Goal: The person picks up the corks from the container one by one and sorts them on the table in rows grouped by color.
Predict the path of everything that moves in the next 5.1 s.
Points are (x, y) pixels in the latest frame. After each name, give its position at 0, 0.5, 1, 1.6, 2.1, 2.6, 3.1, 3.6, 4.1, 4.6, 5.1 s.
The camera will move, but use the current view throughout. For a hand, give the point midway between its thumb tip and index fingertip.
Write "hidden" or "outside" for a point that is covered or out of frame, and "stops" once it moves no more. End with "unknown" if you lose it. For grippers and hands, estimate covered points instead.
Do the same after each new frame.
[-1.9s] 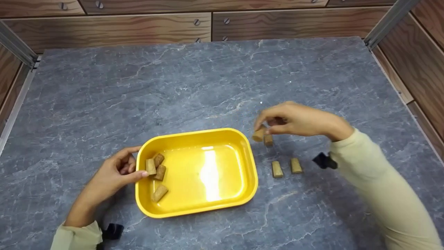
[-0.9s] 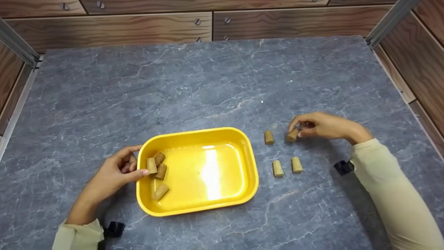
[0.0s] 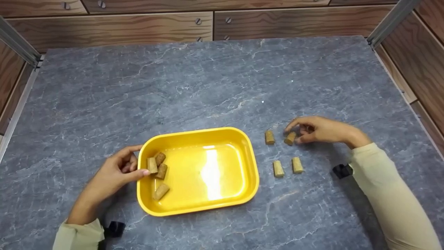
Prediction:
right hand: (294, 140) (297, 143) (297, 141) (295, 139) (289, 129) (258, 138) (213, 146) (178, 167) (174, 182) (174, 188) (172, 197)

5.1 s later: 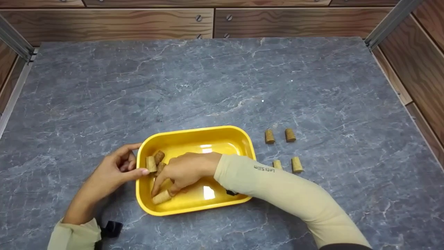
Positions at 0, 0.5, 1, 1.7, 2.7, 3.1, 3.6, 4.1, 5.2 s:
light tan cork: (162, 197) (162, 199) (173, 162) (248, 133) (320, 153) (318, 161) (317, 163) stops
right hand: (171, 196) (171, 199) (182, 165) (254, 138) (324, 158) (320, 165) (320, 167) (325, 156) (277, 110)

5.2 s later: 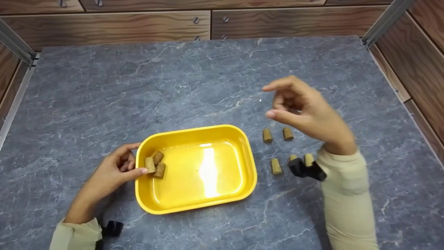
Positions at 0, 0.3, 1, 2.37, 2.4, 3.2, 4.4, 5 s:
dark brown cork: (160, 171) (160, 171) (160, 171) (160, 170) (160, 170) (160, 169) (197, 132) (253, 110)
right hand: (272, 108) (248, 99) (184, 135) (170, 175) (170, 175) (168, 175) (208, 138) (262, 116)

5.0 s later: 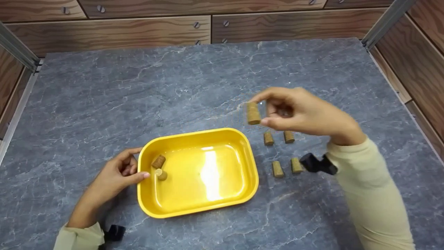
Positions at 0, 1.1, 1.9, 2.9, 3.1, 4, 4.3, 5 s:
dark brown cork: (253, 113) (309, 114) (308, 132) stops
right hand: (263, 119) (314, 119) (314, 135) (316, 126) (316, 119) (265, 117) (234, 125) (179, 152)

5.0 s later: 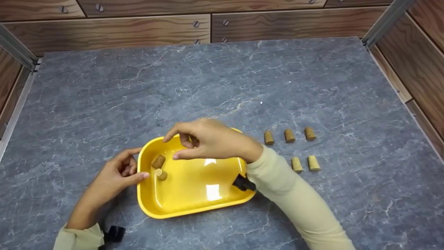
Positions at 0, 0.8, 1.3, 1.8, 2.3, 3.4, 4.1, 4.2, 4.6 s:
light tan cork: (161, 174) (161, 174) (160, 173) (160, 172) (168, 153) (287, 134) (327, 150) (331, 153) (336, 164)
right hand: (178, 152) (167, 172) (167, 177) (167, 174) (178, 154) (298, 139) (331, 149) (335, 152) (339, 163)

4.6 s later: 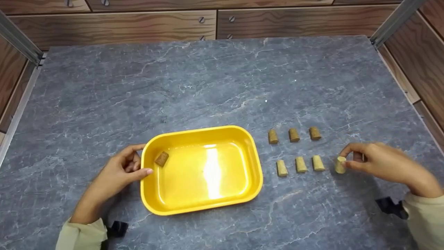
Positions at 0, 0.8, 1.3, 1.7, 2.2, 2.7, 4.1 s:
right hand: (343, 164) (337, 158) (336, 161) (338, 161) (333, 149) (303, 129) (184, 138)

